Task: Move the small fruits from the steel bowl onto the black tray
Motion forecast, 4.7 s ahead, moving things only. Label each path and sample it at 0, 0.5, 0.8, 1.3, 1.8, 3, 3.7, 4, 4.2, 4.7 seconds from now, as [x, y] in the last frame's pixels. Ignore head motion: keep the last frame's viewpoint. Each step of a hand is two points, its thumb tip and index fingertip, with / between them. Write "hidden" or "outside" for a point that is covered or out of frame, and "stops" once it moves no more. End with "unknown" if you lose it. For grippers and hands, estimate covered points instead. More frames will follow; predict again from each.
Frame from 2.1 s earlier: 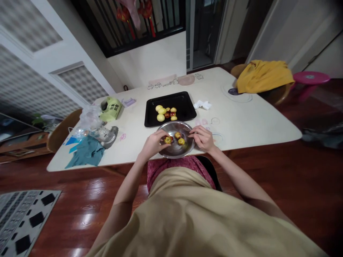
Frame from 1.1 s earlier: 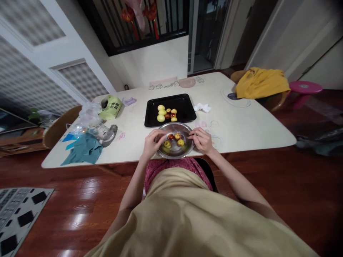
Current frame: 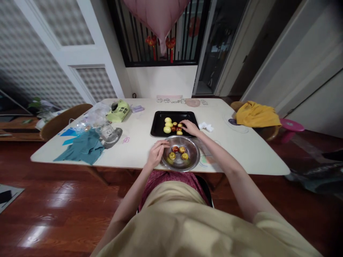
small yellow fruit with red patch: [180, 125] [182, 126] [187, 126] [179, 153] stops
small red-yellow fruit: [179, 129] [179, 129] [179, 129] [179, 129] [179, 129] [180, 127] [187, 133] [187, 151] stops
right hand: [182, 127]/[179, 125] [183, 129]/[180, 125] [187, 130]/[185, 125] [179, 156]/[174, 152] [180, 158]/[175, 156] [180, 130]/[177, 129] [187, 136]/[184, 130] [186, 155]/[182, 148] [187, 156]/[183, 150] [187, 156]/[183, 153]

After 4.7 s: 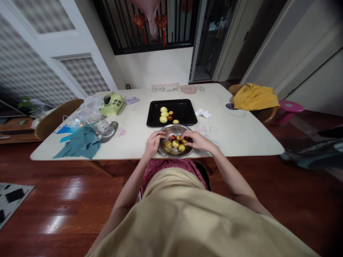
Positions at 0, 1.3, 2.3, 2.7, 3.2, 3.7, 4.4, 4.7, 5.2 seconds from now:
small yellow fruit: [176, 121] [176, 121] [175, 115] [169, 132] [168, 138] [169, 141] stops
left hand: [160, 137]/[167, 139] [170, 122]/[172, 120] [176, 120]/[178, 115] [169, 135]/[173, 131] [168, 140]/[173, 136] [167, 143]/[171, 140] [167, 121]/[171, 120] [168, 121]/[173, 120] [170, 120]/[174, 118]
right hand: [184, 144]/[180, 141] [193, 137]/[187, 139] stops

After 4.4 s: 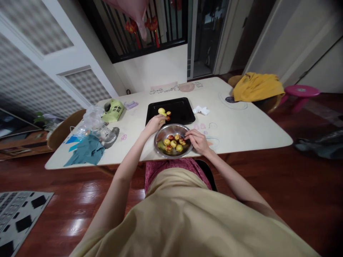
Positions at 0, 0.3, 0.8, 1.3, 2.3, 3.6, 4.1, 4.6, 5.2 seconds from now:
small red fruit: [168, 119] [168, 118] [168, 118] [171, 136] [173, 149] stops
small red and yellow fruit: [168, 113] [168, 113] [168, 113] [168, 113] [168, 113] [168, 113] [170, 114] [176, 115] [178, 138]
left hand: [165, 122]/[169, 121] [166, 122]/[171, 120] [169, 121]/[173, 118] [172, 140]/[176, 135] [175, 151]/[178, 147] [161, 143]/[168, 140] stops
right hand: [190, 136]/[184, 141] [190, 136]/[184, 141] [190, 136]/[185, 141] [190, 136]/[185, 141] [190, 136]/[184, 141] [173, 117]/[168, 115] [172, 117]/[168, 118] [177, 117]/[172, 115] [178, 142]/[175, 138]

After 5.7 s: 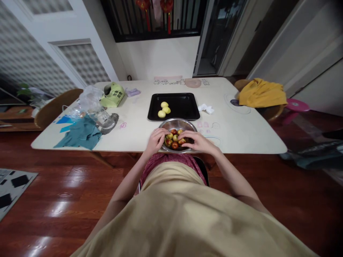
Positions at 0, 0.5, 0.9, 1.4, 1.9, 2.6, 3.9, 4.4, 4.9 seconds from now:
large pale yellow fruit: [162, 114] [162, 114] [162, 114] [162, 114] [162, 114] [162, 114] [162, 113] [161, 112] [171, 128]
left hand: [165, 135]/[171, 135] [165, 135]/[171, 135] [165, 135]/[171, 136] [165, 135]/[171, 136] [165, 135]/[171, 135] [162, 134]/[169, 135] [165, 115]/[164, 110] [166, 114]/[162, 109] [175, 135]/[174, 124]
right hand: [181, 146]/[177, 141] [181, 148]/[179, 147] [183, 142]/[181, 146] [188, 133]/[183, 133] [186, 135]/[181, 137] [190, 134]/[185, 136] [195, 131]/[187, 130] stops

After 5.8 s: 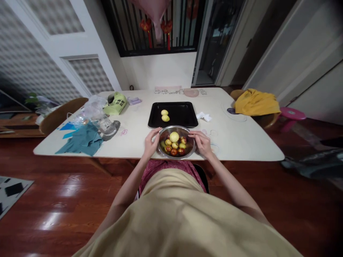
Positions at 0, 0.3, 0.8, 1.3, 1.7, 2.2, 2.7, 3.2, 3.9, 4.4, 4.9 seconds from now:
large yellow fruit: [166, 119] [166, 119] [165, 118] [171, 117] [187, 131] [183, 140] stops
large pale yellow fruit: [165, 113] [165, 113] [165, 113] [165, 113] [165, 113] [165, 113] [165, 113] [165, 113] [164, 111] [171, 139] [174, 145]
left hand: [159, 134]/[162, 130] [160, 135]/[165, 131] [163, 137]/[168, 132] [163, 137]/[168, 132] [162, 137]/[168, 133] [162, 137]/[168, 134] [162, 136]/[168, 134] [160, 119]/[161, 114] [165, 115]/[167, 110] [173, 143]/[176, 135] [175, 150]/[177, 141]
right hand: [196, 136]/[188, 137] [183, 124]/[179, 123] [166, 121]/[162, 118] [173, 121]/[167, 116] [187, 136]/[185, 128] [182, 144]/[182, 137] [183, 142]/[182, 137] [196, 136]/[192, 136] stops

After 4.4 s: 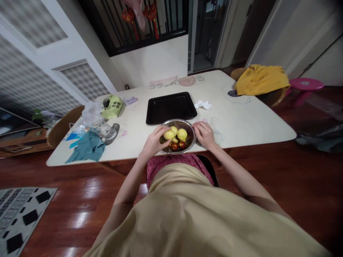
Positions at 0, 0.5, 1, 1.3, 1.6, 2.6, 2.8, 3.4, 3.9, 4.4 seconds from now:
steel bowl: [176, 136] [176, 136] [176, 136] [176, 136] [176, 136] [176, 136] [176, 136] [174, 120] [171, 104] [168, 105]
small red fruit: [175, 146] [175, 146] [175, 146] [175, 146] [175, 146] [175, 146] [175, 146] [173, 129] hidden hidden
small red and yellow fruit: [182, 144] [182, 144] [182, 144] [182, 144] [182, 144] [182, 144] [182, 144] [181, 126] hidden hidden
large pale yellow fruit: [174, 130] [174, 130] [174, 130] [174, 130] [174, 130] [174, 130] [174, 130] [171, 114] [166, 103] [160, 107]
large yellow fruit: [182, 134] [182, 134] [182, 134] [182, 134] [182, 134] [182, 134] [182, 134] [180, 116] [171, 106] [165, 108]
large pale yellow fruit: [169, 135] [173, 140] [173, 140] [173, 140] [173, 140] [173, 140] [173, 140] [169, 123] [161, 111] [160, 114]
left hand: [171, 139]/[173, 130] [175, 145]/[176, 136] [165, 134]/[163, 128] [152, 130]/[155, 127] [156, 131]/[161, 129] [156, 132]/[161, 128] [156, 132]/[162, 128] [156, 135]/[157, 124] [160, 135]/[159, 123] [161, 135]/[161, 124]
right hand: [195, 128]/[190, 129] [195, 128]/[190, 128] [195, 128]/[190, 129] [195, 128]/[190, 128] [195, 128]/[190, 129] [194, 127]/[190, 125] [189, 132]/[188, 131] [188, 118]/[188, 120] [179, 102]/[179, 104] [175, 98]/[177, 101]

